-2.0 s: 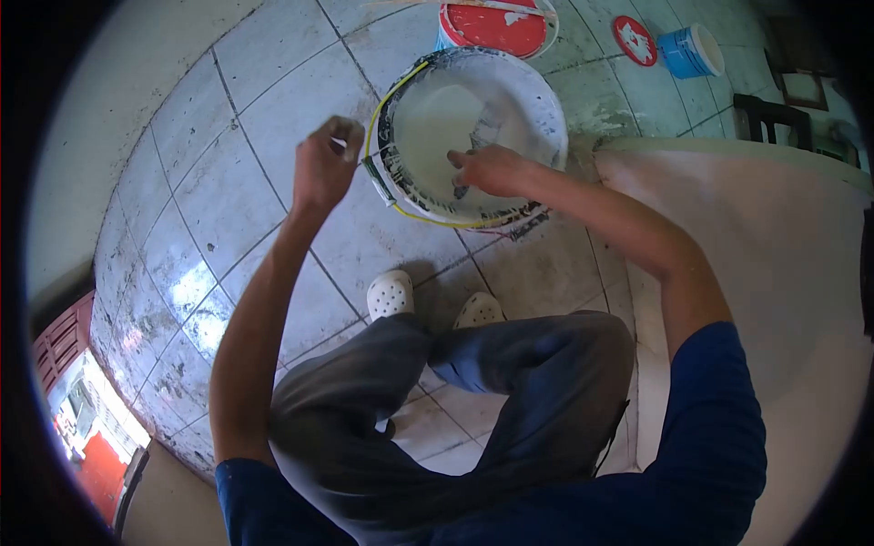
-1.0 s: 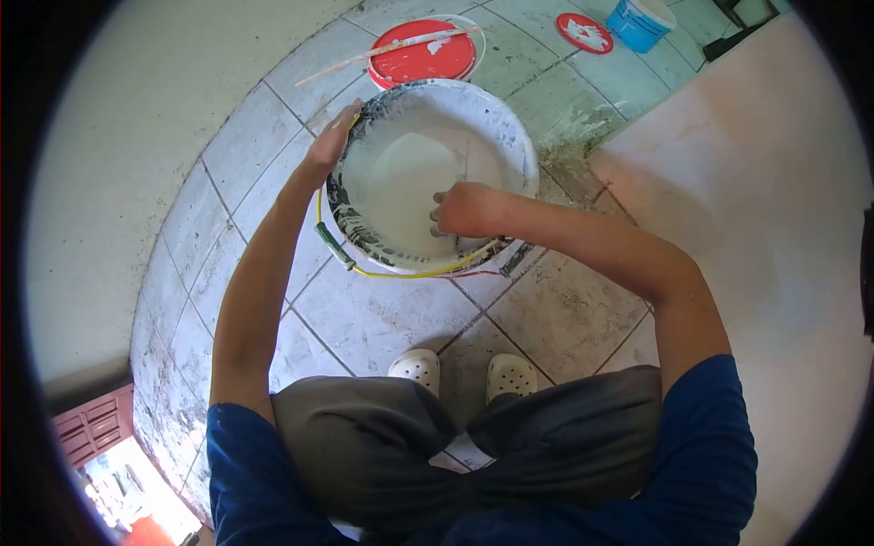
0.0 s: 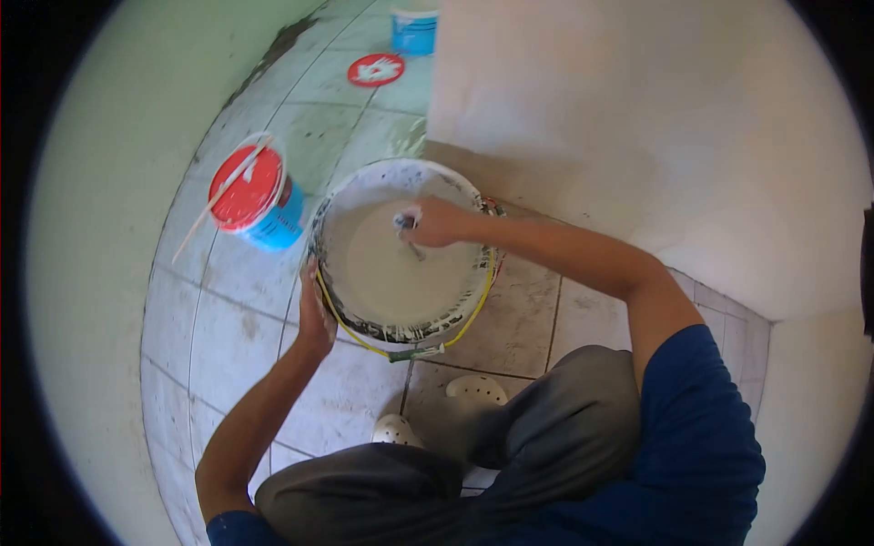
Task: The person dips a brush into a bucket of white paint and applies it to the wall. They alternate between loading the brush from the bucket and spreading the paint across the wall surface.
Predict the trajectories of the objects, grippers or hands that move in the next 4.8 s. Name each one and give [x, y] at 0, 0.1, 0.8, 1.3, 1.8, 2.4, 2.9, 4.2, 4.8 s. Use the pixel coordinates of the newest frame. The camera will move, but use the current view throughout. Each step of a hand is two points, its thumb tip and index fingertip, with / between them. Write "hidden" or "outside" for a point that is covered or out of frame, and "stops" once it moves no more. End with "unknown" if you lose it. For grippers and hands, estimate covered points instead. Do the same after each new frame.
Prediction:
paint-covered brush: [408, 229] [405, 235] [426, 251] [418, 244] [464, 226] [505, 248] [503, 260] [504, 264] [504, 269]
large paint bucket with yellow handle: [404, 254] [407, 250] [417, 250] [409, 257] [411, 258] [411, 260] [399, 272] [398, 309] [388, 313]
left hand: [314, 262]/[333, 248] [322, 258]/[342, 249] [349, 232]/[329, 234] [330, 224]/[319, 219] [314, 220]/[305, 224] [318, 213]/[316, 223] [314, 266]/[303, 267] [406, 192]/[396, 195] [381, 202]/[370, 204]
right hand: [402, 237]/[410, 230] [402, 242]/[411, 233] [432, 254]/[432, 245] [421, 262]/[425, 246] [483, 222]/[478, 216] [531, 255]/[527, 247] [519, 274]/[517, 262] [531, 254]/[524, 252] [515, 281]/[522, 271]

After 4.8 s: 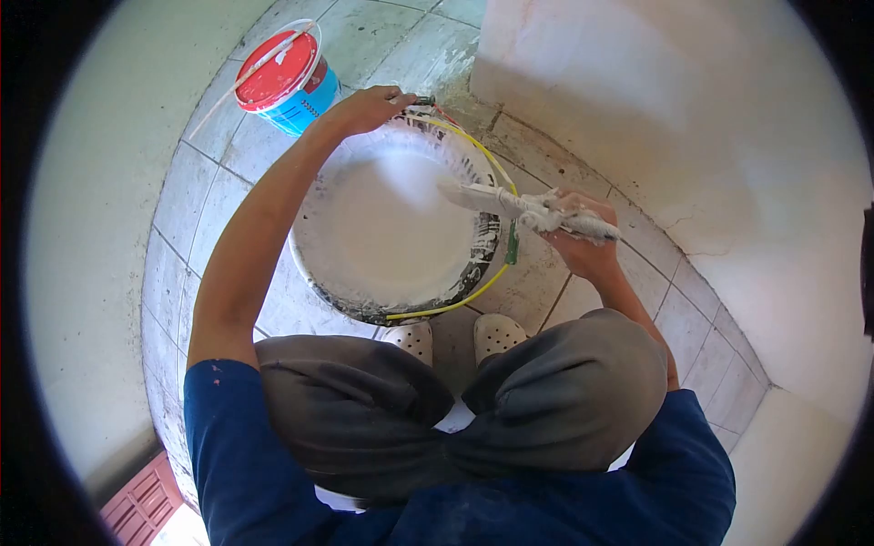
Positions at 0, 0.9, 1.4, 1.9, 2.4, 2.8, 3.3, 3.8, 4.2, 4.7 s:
paint-covered brush: [526, 209] [521, 219] [530, 223] [525, 217] [543, 188] [529, 212] [536, 210] [558, 149] [521, 127] [524, 134]
right hand: [534, 227]/[546, 218] [525, 241]/[536, 231] [537, 243]/[537, 230] [531, 231]/[530, 221] [583, 193]/[557, 184] [542, 230]/[540, 211] [542, 221]/[538, 210] [570, 158]/[563, 152] [520, 128]/[525, 131] [525, 134]/[526, 138]

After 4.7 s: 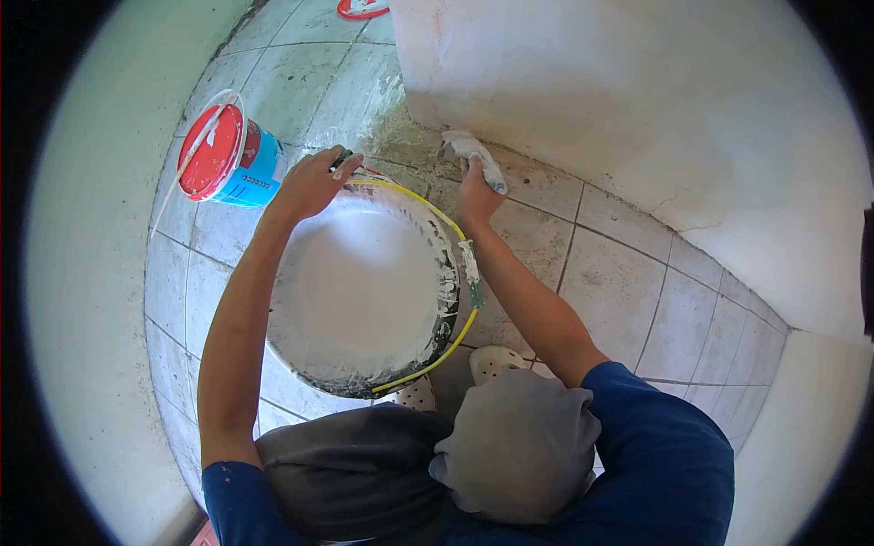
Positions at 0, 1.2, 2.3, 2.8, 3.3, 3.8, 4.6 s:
paint-covered brush: [475, 156] [518, 168] [501, 91] [549, 132] [540, 155] [483, 157] [548, 22]
large paint bucket with yellow handle: [363, 289] [302, 277] [305, 277] stops
left hand: [355, 159]/[341, 166] [228, 201]/[223, 216] [232, 198]/[237, 195] stops
right hand: [476, 156]/[479, 159] [518, 166]/[519, 164] [511, 97]/[510, 91] [551, 131]/[550, 128] [548, 162]/[544, 152] [484, 152]/[482, 150] [585, 34]/[568, 16]

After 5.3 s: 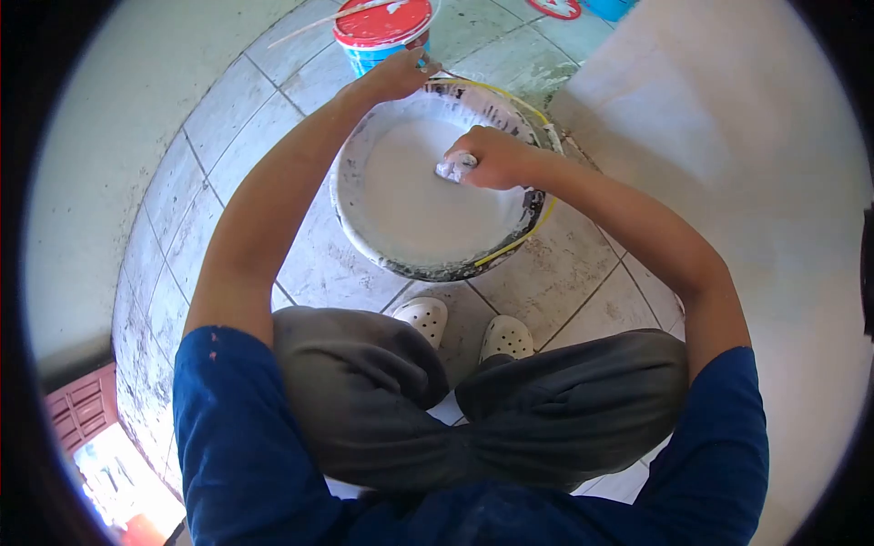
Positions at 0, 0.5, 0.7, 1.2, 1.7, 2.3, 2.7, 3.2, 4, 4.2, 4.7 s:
paint-covered brush: [455, 167] [448, 199] [399, 177] [448, 181] [423, 137] [409, 159] [450, 167] [421, 134] [418, 139] [443, 120] [595, 196]
large paint bucket with yellow handle: [440, 179] [435, 178] [435, 178] [435, 178] [435, 178] [435, 178] [435, 178] [435, 178] [435, 178] [435, 178] [483, 193]
left hand: [437, 68]/[426, 63] [361, 69]/[360, 82] [370, 70]/[363, 83] [389, 68]/[380, 74] [396, 61]/[393, 68] [416, 60]/[404, 67] [414, 60]/[407, 67] [414, 62]/[408, 69] [414, 65]/[414, 70] [413, 69]/[421, 71] [508, 90]/[512, 91]
right hand: [462, 179]/[450, 169] [452, 213]/[452, 201] [398, 201]/[399, 188] [458, 195]/[456, 184] [423, 146]/[424, 140] [408, 177]/[402, 172] [457, 182]/[456, 172] [418, 147]/[414, 136] [422, 146]/[413, 138] [455, 123]/[442, 113] [602, 222]/[595, 204]

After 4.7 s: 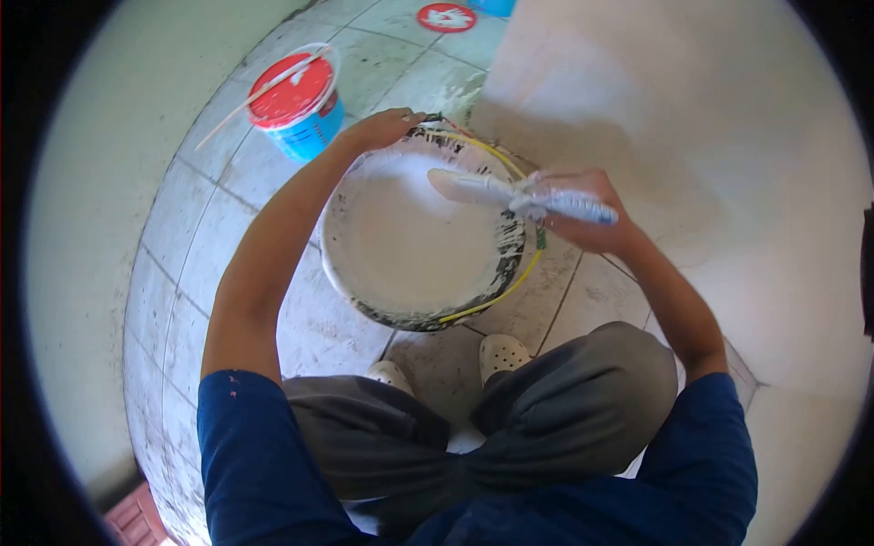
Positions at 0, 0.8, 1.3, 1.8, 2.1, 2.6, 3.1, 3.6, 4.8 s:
paint-covered brush: [519, 197] [600, 271] [603, 267] [600, 256] [590, 248] [573, 235] [599, 216] [606, 263] [625, 268]
large paint bucket with yellow handle: [425, 229] [487, 238] [503, 245] [496, 238] [486, 246] [478, 247] [507, 222] [513, 224] [540, 250]
left hand: [418, 125]/[424, 123] [547, 171]/[533, 164] [573, 166]/[553, 158] [558, 154]/[546, 152] [454, 132]/[438, 127] [384, 196]/[407, 209] [433, 126]/[443, 159] [483, 109]/[468, 135] [559, 162]/[538, 150]
right hand: [534, 218]/[521, 205] [604, 292]/[606, 280] [609, 291]/[612, 279] [607, 279]/[610, 268] [601, 270]/[602, 260] [591, 254]/[592, 242] [615, 238]/[613, 224] [609, 282]/[613, 271] [637, 280]/[633, 268]

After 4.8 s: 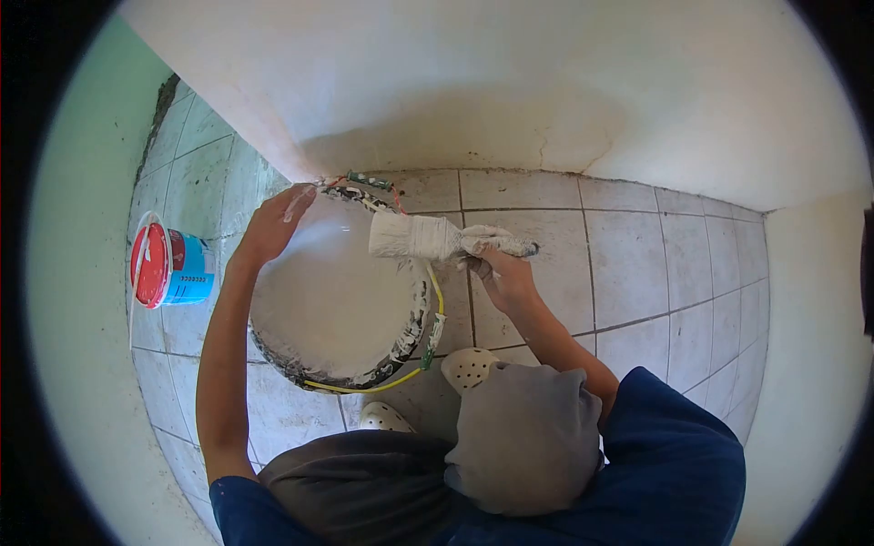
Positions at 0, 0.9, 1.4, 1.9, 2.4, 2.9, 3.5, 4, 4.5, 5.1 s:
paint-covered brush: [453, 240] [576, 131] [526, 193] [572, 150] [515, 186] [533, 186] [546, 176] [577, 120] [536, 153] [537, 157]
large paint bucket with yellow handle: [341, 289] [346, 287] [345, 288] [345, 286] [346, 287] [316, 304] [327, 297] stops
left hand: [309, 194]/[304, 188] [311, 193]/[306, 190] [312, 194]/[307, 190] [313, 194]/[308, 190] [315, 194]/[308, 190] [247, 216]/[240, 217] [460, 239]/[446, 227] [477, 241]/[462, 220] [468, 234]/[456, 216] [464, 233]/[453, 215]
right hand: [477, 244]/[467, 232] [590, 134]/[594, 133] [531, 192]/[535, 194] [584, 159]/[586, 156] [517, 186]/[521, 189] [530, 182]/[531, 180] [550, 177]/[548, 173] [590, 128]/[588, 121] [536, 153]/[535, 148] [544, 166]/[542, 160]

